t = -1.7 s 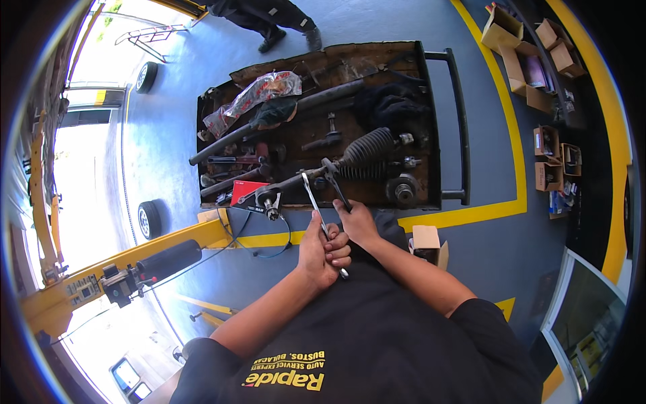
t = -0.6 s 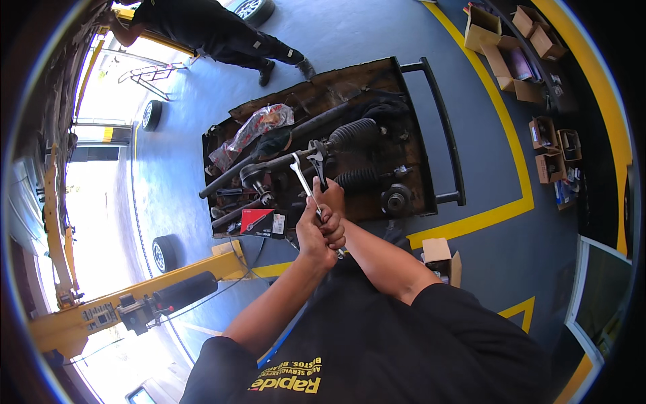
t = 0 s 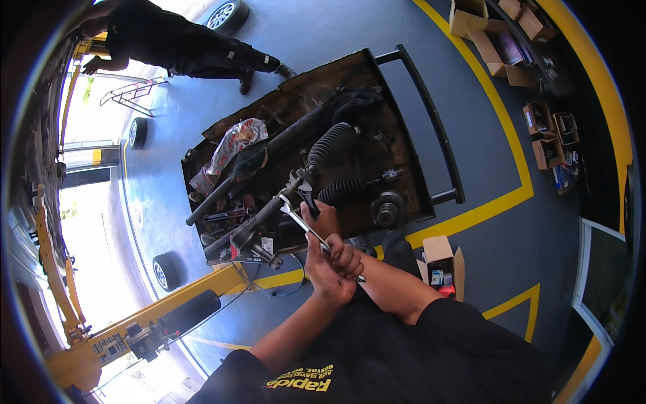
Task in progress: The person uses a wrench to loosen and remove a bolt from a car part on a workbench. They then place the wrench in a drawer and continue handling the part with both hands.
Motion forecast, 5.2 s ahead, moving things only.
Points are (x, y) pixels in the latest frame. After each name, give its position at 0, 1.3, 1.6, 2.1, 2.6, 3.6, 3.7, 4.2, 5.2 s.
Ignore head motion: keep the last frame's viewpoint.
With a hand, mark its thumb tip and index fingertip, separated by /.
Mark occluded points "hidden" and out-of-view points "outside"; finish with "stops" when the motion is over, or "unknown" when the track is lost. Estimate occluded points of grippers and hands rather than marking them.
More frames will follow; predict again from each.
silver combination wrench: (319, 238) (287, 236) (260, 230) (254, 220) (246, 172) (234, 108) (234, 106) (242, 161) (241, 213)
black adjustable wrench: (310, 202) (301, 196) (294, 192) (302, 200) (266, 177) hidden hidden (266, 196) (291, 192)
steering rack with tie rod and rubber boot: (330, 145) (314, 142) (306, 143) (306, 149) (307, 129) (309, 140) (310, 141) (307, 146) (299, 150)
left hand: (305, 232)/(332, 258) (298, 234)/(303, 243) (269, 254)/(264, 226) (269, 227)/(257, 234) (218, 125)/(235, 139) (232, 102)/(239, 110) (231, 101)/(238, 110) (225, 104)/(222, 115) (284, 205)/(276, 199)
right hand: (300, 204)/(306, 213) (295, 203)/(305, 208) (299, 206)/(307, 203) (313, 218)/(317, 214) (270, 178)/(276, 171) (210, 151)/(218, 157) (210, 153)/(217, 160) (232, 222)/(244, 227) (317, 183)/(312, 197)

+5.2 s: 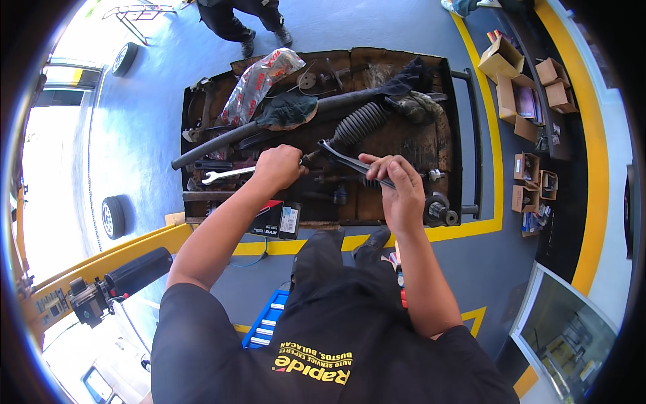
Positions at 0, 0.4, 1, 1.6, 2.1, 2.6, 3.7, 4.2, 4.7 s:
silver combination wrench: (248, 170) (255, 155) (257, 175) (294, 142) (292, 146) (297, 141) (292, 140) (322, 161) (314, 138)
black adjustable wrench: (356, 166) (350, 195) (358, 195) (342, 201) (337, 202) (340, 202) (361, 182) (360, 176) (353, 175)
steering rack with tie rod and rubber boot: (359, 123) (368, 129) (375, 135) (374, 143) (375, 143) (374, 139) (380, 120) (390, 119) (383, 119)
left hand: (305, 174)/(295, 164) (303, 175)/(297, 160) (303, 138)/(300, 153) (263, 50)/(275, 89) (279, 71)/(278, 85) (298, 64)/(286, 81) (283, 129)/(282, 138) (328, 171)/(328, 156) (320, 134)/(327, 129)
right hand: (392, 166)/(380, 178) (369, 228)/(362, 207) (351, 208)/(348, 207) (338, 212)/(339, 209) (335, 213)/(336, 208) (339, 216)/(339, 210) (353, 197)/(351, 195) (352, 190)/(350, 186) (350, 188)/(345, 185)

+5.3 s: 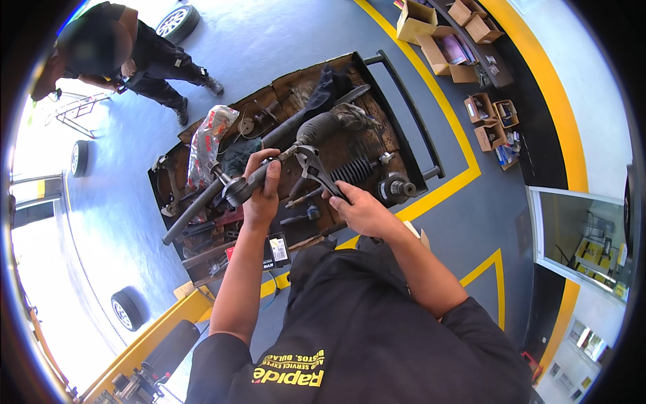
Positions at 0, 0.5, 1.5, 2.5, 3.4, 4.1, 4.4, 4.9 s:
silver combination wrench: (271, 161) (266, 165) (275, 155) (259, 153) (256, 189) (297, 203) (317, 184) (321, 199)
black adjustable wrench: (327, 182) (316, 177) (324, 172) (319, 158) (294, 173) (289, 177) (291, 164) (288, 179)
steering rack with tie rod and rubber boot: (318, 129) (322, 130) (326, 124) (325, 117) (311, 131) (316, 134) (326, 132) (327, 132)
left hand: (276, 162)/(279, 154) (277, 161)/(277, 154) (302, 169)/(284, 136) (262, 148)/(265, 163) (247, 174)/(262, 202) (270, 183)/(289, 192) (286, 161)/(306, 163) (357, 224)/(319, 182)
right hand: (332, 198)/(327, 197) (320, 189)/(317, 192) (324, 184)/(322, 189) (316, 164)/(312, 171) (293, 180)/(295, 180) (291, 199)/(292, 186) (297, 192)/(294, 181) (293, 193)/(292, 190)

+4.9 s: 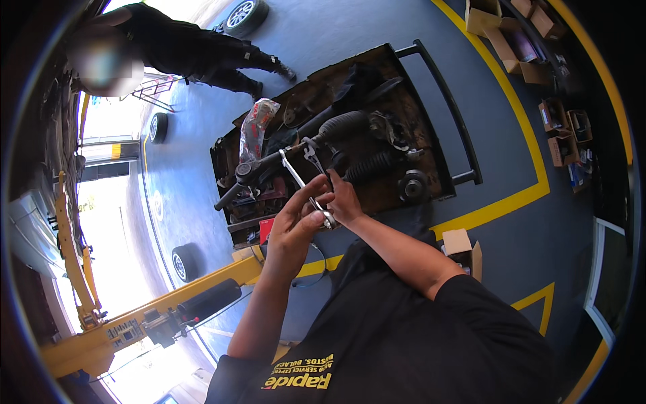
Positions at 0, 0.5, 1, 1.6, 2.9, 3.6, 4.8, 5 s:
silver combination wrench: (304, 188) (305, 179) (258, 113) (255, 132) (304, 207) (260, 158) (322, 203) (321, 203)
black adjustable wrench: (319, 167) (315, 161) (322, 173) (324, 180) (321, 172) (327, 176) (329, 167) (333, 169)
left hand: (324, 215)/(314, 173) (345, 187)/(328, 190) (261, 55)/(252, 75) (249, 89)/(242, 75) (330, 244)/(326, 240) (255, 138)/(260, 148) (349, 230)/(353, 211) (345, 231)/(339, 215)

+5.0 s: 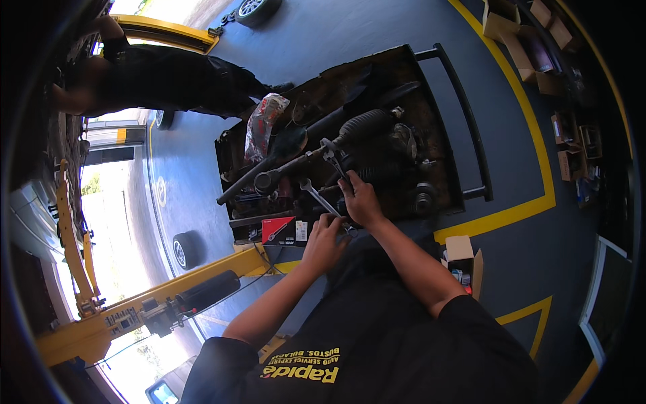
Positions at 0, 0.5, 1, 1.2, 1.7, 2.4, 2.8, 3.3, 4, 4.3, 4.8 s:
silver combination wrench: (327, 206) (328, 206) (284, 208) (261, 230) (296, 137) (282, 116) (284, 113) (293, 148) (341, 192) (300, 127) (311, 172)
black adjustable wrench: (341, 172) (344, 168) (340, 164) (341, 165) (339, 168) (339, 170) (343, 172) (355, 170) (340, 158) (344, 170) (350, 159)
left hand: (349, 236)/(344, 220) (356, 244)/(343, 222) (272, 196)/(278, 196) (177, 185)/(205, 184) (268, 65)/(273, 103) (258, 42)/(263, 73) (268, 46)/(269, 66) (282, 137)/(285, 147) (380, 234)/(381, 215) (312, 82)/(292, 79) (301, 183)/(314, 195)

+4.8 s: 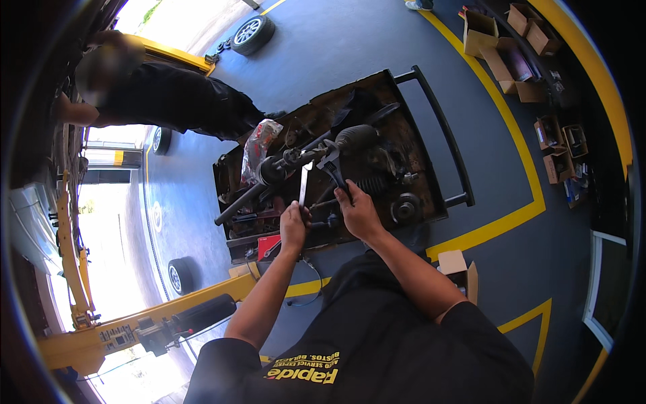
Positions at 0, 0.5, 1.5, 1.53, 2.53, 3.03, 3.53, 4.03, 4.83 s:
silver combination wrench: (303, 192) (317, 219) (273, 188) (272, 188) (301, 219) (322, 228) (344, 175) (369, 174) (255, 205)
black adjustable wrench: (338, 177) (333, 183) (334, 223) (333, 224) (322, 178) (334, 220) (337, 220) (328, 220) (335, 214)
steering rack with tie rod and rubber boot: (356, 138) (346, 147) (335, 178) (333, 179) (324, 156) (332, 169) (339, 157) (340, 180) (333, 167)
left hand: (294, 203)/(307, 213) (361, 264)/(354, 248) (252, 136)/(259, 135) (252, 140)/(258, 138) (340, 254)/(333, 244) (287, 191)/(291, 169) (331, 191)/(336, 182) (362, 158)/(366, 157) (247, 208)/(249, 217)
right hand: (336, 189)/(339, 191) (332, 194)/(339, 187) (339, 231)/(342, 229) (337, 232)/(341, 231) (324, 192)/(329, 185) (335, 222)/(337, 214) (332, 225)/(335, 217) (331, 229)/(338, 225) (337, 224)/(343, 227)

